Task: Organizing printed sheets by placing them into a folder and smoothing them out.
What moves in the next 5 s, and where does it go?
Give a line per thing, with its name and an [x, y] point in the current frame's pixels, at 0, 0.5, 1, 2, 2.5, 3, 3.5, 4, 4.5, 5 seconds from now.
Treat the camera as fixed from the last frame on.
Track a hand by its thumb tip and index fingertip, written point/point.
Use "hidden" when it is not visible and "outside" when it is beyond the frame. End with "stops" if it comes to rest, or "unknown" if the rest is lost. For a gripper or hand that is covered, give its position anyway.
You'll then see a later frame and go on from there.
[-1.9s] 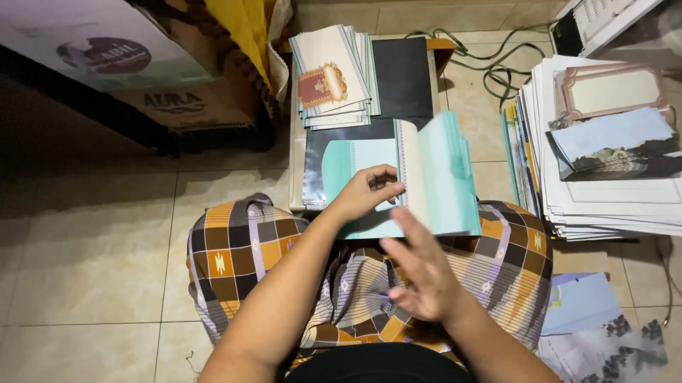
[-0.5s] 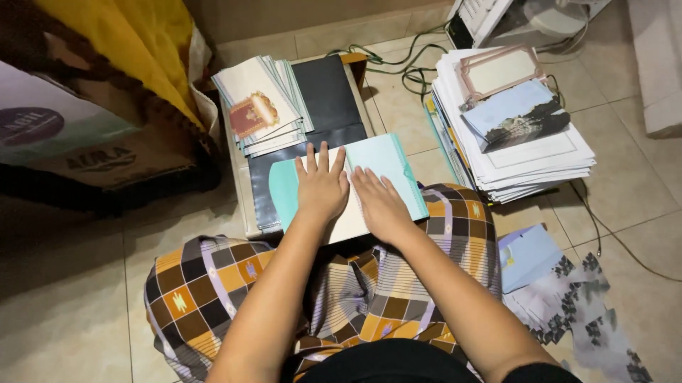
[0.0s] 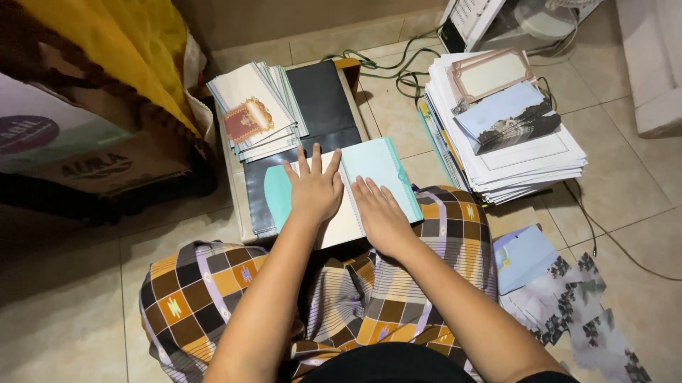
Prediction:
left hand: [336, 176]/[338, 153] [333, 176]/[327, 153] [333, 175]/[328, 153] [336, 176]/[336, 154] [331, 177]/[330, 155] [337, 179]/[335, 159] [343, 189]/[343, 167] [333, 180]/[329, 156] [340, 188]/[333, 164] [321, 188]/[311, 154]
right hand: [364, 206]/[354, 184] [360, 202]/[344, 182] [350, 184]/[337, 163] [354, 207]/[354, 180] [350, 207]/[343, 179] [348, 182]/[340, 159] [357, 188]/[349, 165] [356, 198]/[349, 175] [366, 215]/[356, 194] [364, 222]/[365, 195]

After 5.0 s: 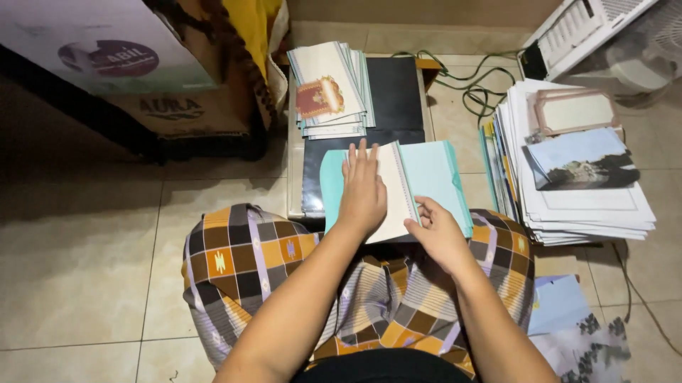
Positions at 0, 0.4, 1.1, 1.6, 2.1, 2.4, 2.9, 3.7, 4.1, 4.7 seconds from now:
cream and teal printed invitation sheet: [378, 193] [392, 156] [373, 190] [368, 186] [368, 197] [369, 195] [373, 193] [372, 193] [378, 188] [361, 189]
left hand: [377, 180]/[375, 145] [373, 160]/[373, 156] [373, 169]/[376, 146] [379, 180]/[378, 169] [379, 181]/[377, 172] [382, 182]/[386, 162] [382, 185]/[386, 160] [379, 182]/[382, 179] [390, 182]/[397, 177] [379, 179]/[378, 156]
right hand: [408, 223]/[415, 198] [431, 173]/[472, 145] [403, 204]/[392, 199] [400, 211]/[389, 191] [407, 225]/[392, 198] [397, 187]/[389, 160] [398, 189]/[391, 163] [407, 219]/[405, 187] [411, 221]/[405, 182] [401, 216]/[397, 182]

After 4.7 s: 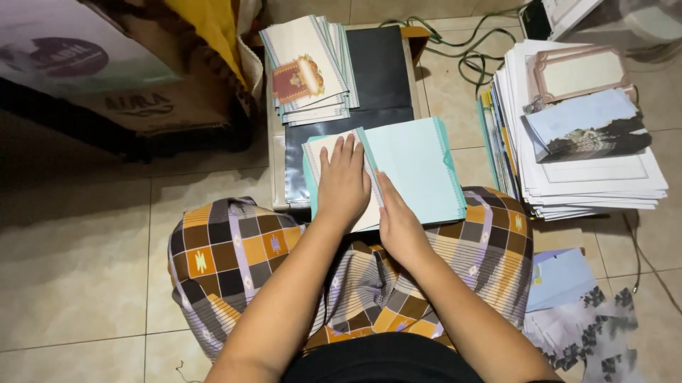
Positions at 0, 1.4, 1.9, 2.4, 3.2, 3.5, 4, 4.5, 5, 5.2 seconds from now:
cream and teal printed invitation sheet: [343, 181] [349, 184] [347, 184] [352, 184] [332, 129] [313, 59] [310, 71] stops
left hand: [363, 168]/[361, 144] [362, 172]/[352, 144] [364, 174]/[352, 147] [385, 189]/[376, 166] [315, 175]/[323, 123] [297, 91]/[300, 68] [382, 145]/[369, 120] [384, 181]/[388, 179] [375, 165]/[376, 164] [374, 166]/[374, 160]
right hand: [385, 208]/[380, 172] [374, 154]/[355, 131] [382, 187]/[365, 161] [404, 178]/[388, 162] [408, 170]/[394, 158] [406, 176]/[392, 163] [433, 176]/[438, 153] [442, 190]/[462, 174] [375, 215]/[373, 180] [375, 239]/[393, 191]

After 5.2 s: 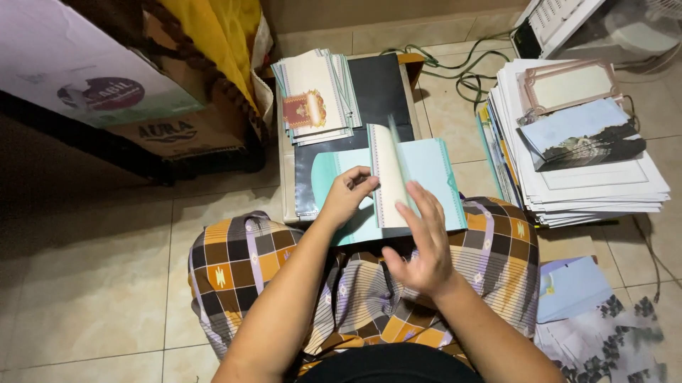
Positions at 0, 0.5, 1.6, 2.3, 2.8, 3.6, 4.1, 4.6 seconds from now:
cream and teal printed invitation sheet: [386, 181] [367, 194] [377, 195] [375, 194] [374, 195] [383, 204] [374, 199] [364, 201]
left hand: [378, 179]/[378, 174] [370, 176]/[374, 152] [382, 168]/[385, 147] [380, 162]/[383, 141] [382, 159]/[382, 142] [387, 200]/[387, 158] [353, 180]/[338, 160] [364, 191]/[367, 162]
right hand: [379, 247]/[394, 201] [392, 201]/[385, 177] [402, 179]/[393, 155] [397, 176]/[389, 155] [398, 178]/[392, 155] [411, 200]/[411, 205] [407, 197]/[405, 184] [399, 210]/[382, 193]

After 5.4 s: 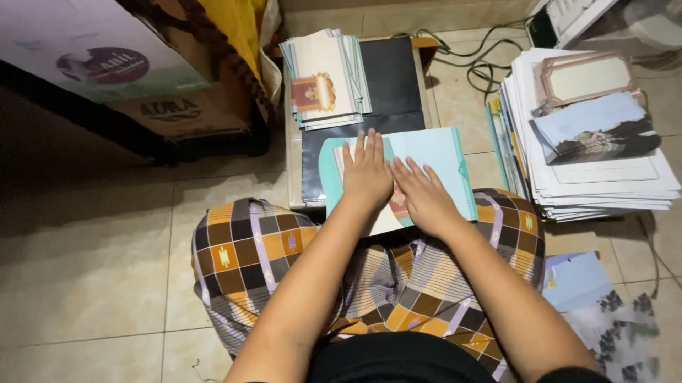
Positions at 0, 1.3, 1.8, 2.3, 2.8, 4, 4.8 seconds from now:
left hand: [385, 162]/[377, 138] [393, 166]/[388, 140] [385, 181]/[388, 154] [369, 174]/[374, 155] [391, 174]/[399, 163] [387, 176]/[385, 151] [386, 175]/[382, 150]
right hand: [413, 194]/[391, 167] [404, 176]/[397, 152] [401, 167]/[391, 143] [389, 205]/[399, 176] [409, 189]/[400, 169] [408, 207]/[398, 183] [401, 181]/[391, 156]

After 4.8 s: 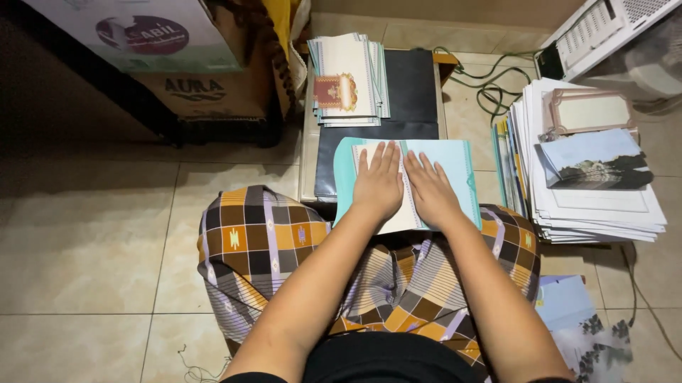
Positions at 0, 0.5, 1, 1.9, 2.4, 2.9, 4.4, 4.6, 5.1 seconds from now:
cream and teal printed invitation sheet: [388, 187] [385, 178] [386, 179] [386, 179] [387, 181] [386, 181] [359, 54] [344, 63] [346, 65]
right hand: [412, 181]/[404, 156] [405, 157]/[396, 135] [413, 182]/[405, 159] [410, 170]/[399, 148] [407, 170]/[398, 150] [406, 170]/[397, 151] [420, 166]/[409, 154] [414, 166]/[404, 155] [465, 176]/[479, 161]

